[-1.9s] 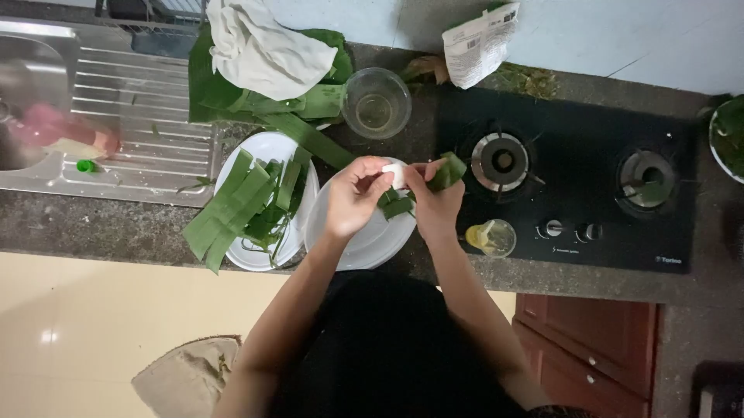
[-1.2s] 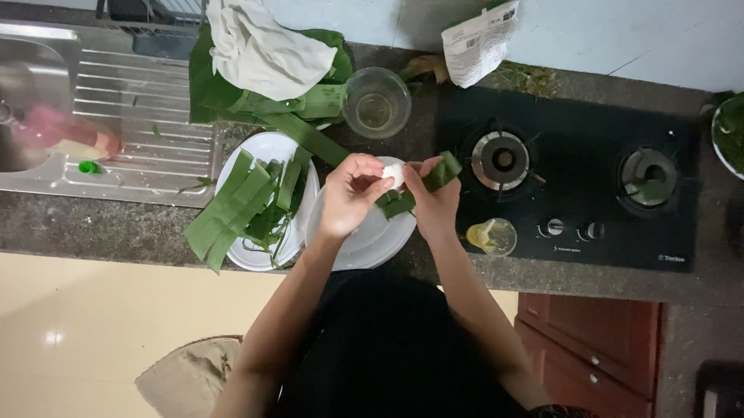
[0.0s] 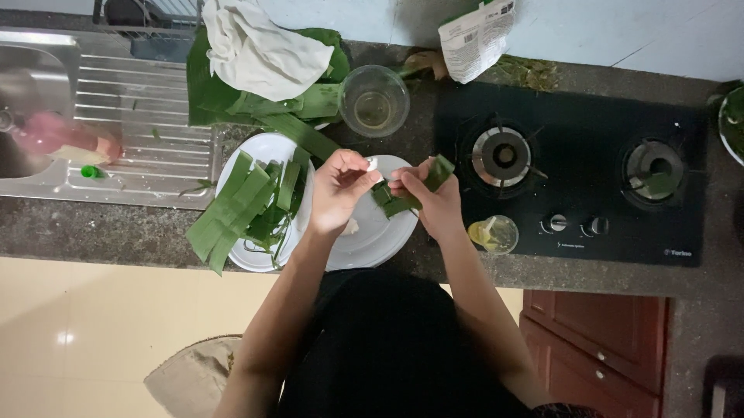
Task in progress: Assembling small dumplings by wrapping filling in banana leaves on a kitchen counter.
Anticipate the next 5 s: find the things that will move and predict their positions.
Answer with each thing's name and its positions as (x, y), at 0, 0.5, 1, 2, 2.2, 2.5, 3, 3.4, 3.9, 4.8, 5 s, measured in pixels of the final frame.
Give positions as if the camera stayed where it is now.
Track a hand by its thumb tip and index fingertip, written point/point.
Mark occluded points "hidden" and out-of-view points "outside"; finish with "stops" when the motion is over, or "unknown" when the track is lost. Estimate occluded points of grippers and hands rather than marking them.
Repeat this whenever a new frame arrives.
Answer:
small white dough piece: (371, 165) (385, 174) (390, 177) (388, 179) (386, 178) (393, 182) (408, 190) (418, 200) stops
green banana leaf strip: (437, 173) (432, 173) (443, 171) (433, 174) (431, 178) (436, 173) (473, 174) (484, 186) (498, 187) (486, 193) (482, 192)
left hand: (379, 171)/(367, 166) (391, 182)/(381, 175) (384, 178)/(375, 171) (401, 189)/(388, 181) (393, 189)/(376, 184) (399, 191)/(389, 178) (401, 209)/(397, 180) (415, 211)/(406, 196) (410, 215)/(412, 191) (417, 215)/(404, 199) (420, 213)/(403, 198)
right hand: (404, 176)/(421, 181) (390, 183)/(414, 182) (399, 184)/(428, 185) (396, 187)/(416, 184) (400, 183)/(415, 185) (402, 180)/(418, 188) (420, 185)/(454, 187) (424, 208)/(464, 205) (439, 193)/(478, 205) (427, 207)/(460, 212) (420, 205)/(456, 213)

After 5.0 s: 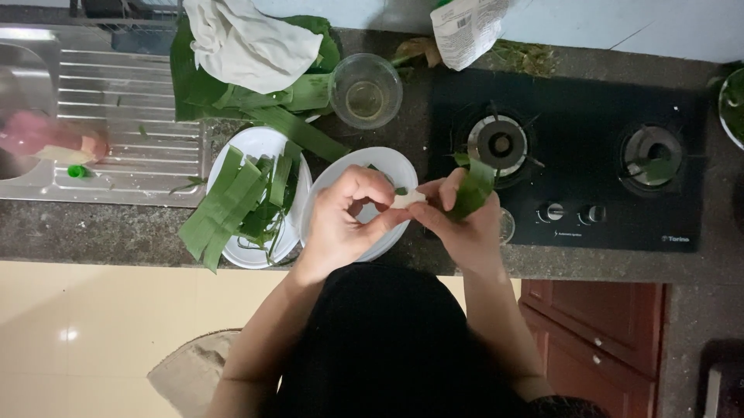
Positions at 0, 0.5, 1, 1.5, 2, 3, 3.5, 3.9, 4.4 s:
small white dough piece: (408, 200) (406, 198) (408, 207) (409, 206) (419, 217) (438, 238) hidden hidden hidden
green banana leaf strip: (473, 188) (474, 192) (477, 185) (475, 186) (460, 192) (501, 247) (509, 264) (504, 266) (447, 211)
left hand: (410, 211)/(391, 197) (411, 208)/(390, 177) (415, 226)/(399, 191) (399, 213)/(409, 189) (415, 201)/(413, 195) (428, 221)/(439, 220) (467, 279)/(458, 281) (445, 277)/(436, 281) (401, 244)/(395, 239)
right hand: (410, 202)/(447, 210) (415, 199)/(446, 213) (409, 221)/(452, 219) (407, 218)/(448, 212) (410, 217)/(447, 219) (541, 235)/(474, 232) (546, 268)/(476, 229) (524, 257)/(509, 251) (450, 189)/(454, 225)

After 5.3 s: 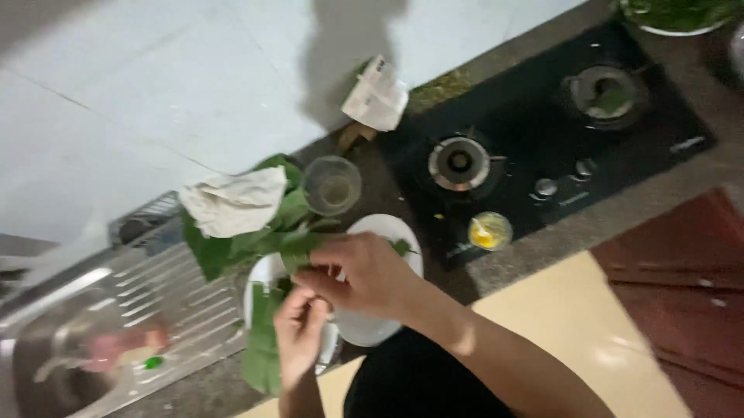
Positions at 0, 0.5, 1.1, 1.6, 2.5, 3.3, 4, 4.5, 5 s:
small white dough piece: hidden (348, 262) (328, 253) (329, 278) (315, 281) (300, 266) (304, 274) (317, 277) (329, 272)
green banana leaf strip: (298, 250) (359, 210) (361, 224) (373, 209) (386, 219) (357, 226) (326, 281) (325, 263) (323, 255)
left hand: (323, 299)/(329, 296) (344, 266)/(337, 253) (322, 258)/(315, 254) (324, 284)/(312, 282) (308, 294)/(287, 286) (305, 276)/(286, 260) (306, 272)/(307, 267) (311, 274)/(294, 275) (327, 269)/(309, 268)
right hand: (299, 275)/(331, 281) (355, 200)/(386, 225) (363, 213)/(368, 232) (348, 240)/(348, 236) (349, 251)/(371, 183) (338, 258)/(320, 217) (325, 270)/(299, 253) (323, 273)/(323, 277) (332, 280)/(316, 264)

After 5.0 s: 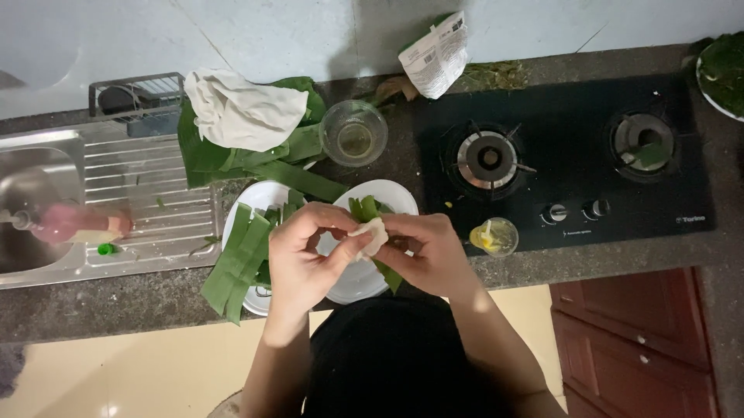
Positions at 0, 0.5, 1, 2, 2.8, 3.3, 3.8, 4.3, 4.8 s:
small white dough piece: (371, 237) (372, 234) (375, 236) (380, 265) (377, 253) (376, 258) (378, 255) stops
green banana leaf strip: (371, 217) (368, 221) (363, 223) (367, 241) (369, 234) (372, 234) (372, 235) (370, 231) (371, 229)
left hand: (372, 233)/(354, 226) (354, 234)/(348, 207) (350, 240)/(339, 203) (359, 233)/(356, 221) (356, 229)/(361, 217) (364, 228)/(371, 218) (368, 227)/(373, 219) (357, 223)/(363, 215) (355, 221)/(361, 215)
right hand: (368, 245)/(359, 224) (373, 246)/(364, 237) (370, 247)/(366, 222) (368, 264)/(379, 260) (373, 259)/(377, 249) (374, 261)/(375, 253) (375, 261)/(378, 251) (373, 261)/(377, 253) (368, 254)/(374, 248)

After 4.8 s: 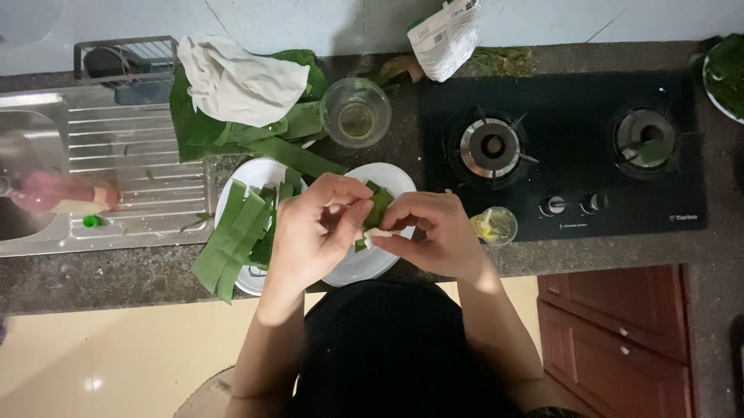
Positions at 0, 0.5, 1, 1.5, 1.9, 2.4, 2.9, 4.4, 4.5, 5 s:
small white dough piece: (379, 233) (385, 224) (376, 226) (371, 223) (392, 221) (423, 222) (456, 228) (414, 230) (409, 228) (387, 238)
green banana leaf strip: (378, 210) (381, 207) (374, 207) (372, 204) (390, 199) (418, 204) (462, 207) (412, 207) (408, 204) (389, 213)
left hand: (361, 201)/(369, 195) (364, 209)/(371, 201) (367, 210)/(357, 205) (359, 211)/(363, 204) (378, 214)/(382, 197) (414, 232)/(421, 217) (463, 222)/(470, 207) (408, 225)/(404, 211) (401, 224)/(398, 208) (360, 212)/(366, 220)
right hand: (373, 236)/(380, 230) (375, 233)/(390, 213) (370, 231)/(385, 206) (369, 226)/(378, 216) (387, 220)/(393, 212) (409, 229)/(424, 211) (449, 225)/(469, 213) (408, 227)/(420, 212) (403, 227)/(416, 211) (386, 237)/(395, 223)

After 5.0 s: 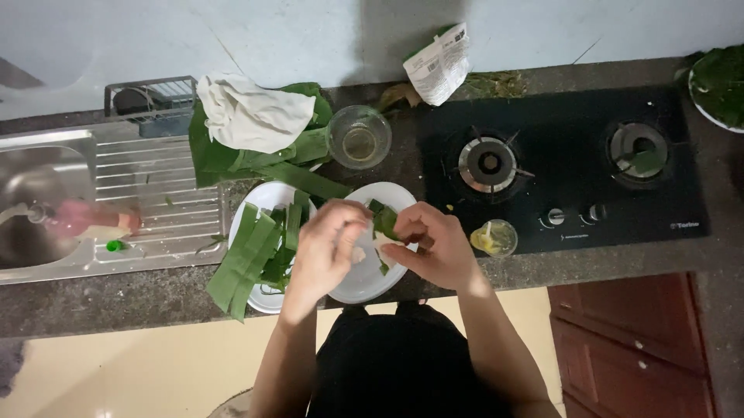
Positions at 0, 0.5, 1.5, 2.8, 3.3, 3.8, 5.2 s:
small white dough piece: (387, 246) (395, 242) (393, 251) (453, 193) (420, 212) (412, 214) (407, 216)
green banana leaf strip: (388, 223) (392, 223) (390, 231) (435, 213) (415, 197) (404, 196) (412, 193)
left hand: (361, 222)/(367, 229) (364, 250)/(364, 244) (340, 254)/(344, 251) (350, 259)/(352, 253) (383, 218)/(390, 209) (407, 222)/(395, 212) (393, 209)/(397, 201)
right hand: (386, 245)/(394, 232) (391, 242)/(407, 230) (390, 249)/(405, 241) (456, 187)/(477, 195) (415, 207)/(441, 207) (408, 212)/(427, 203) (416, 199)/(429, 189)

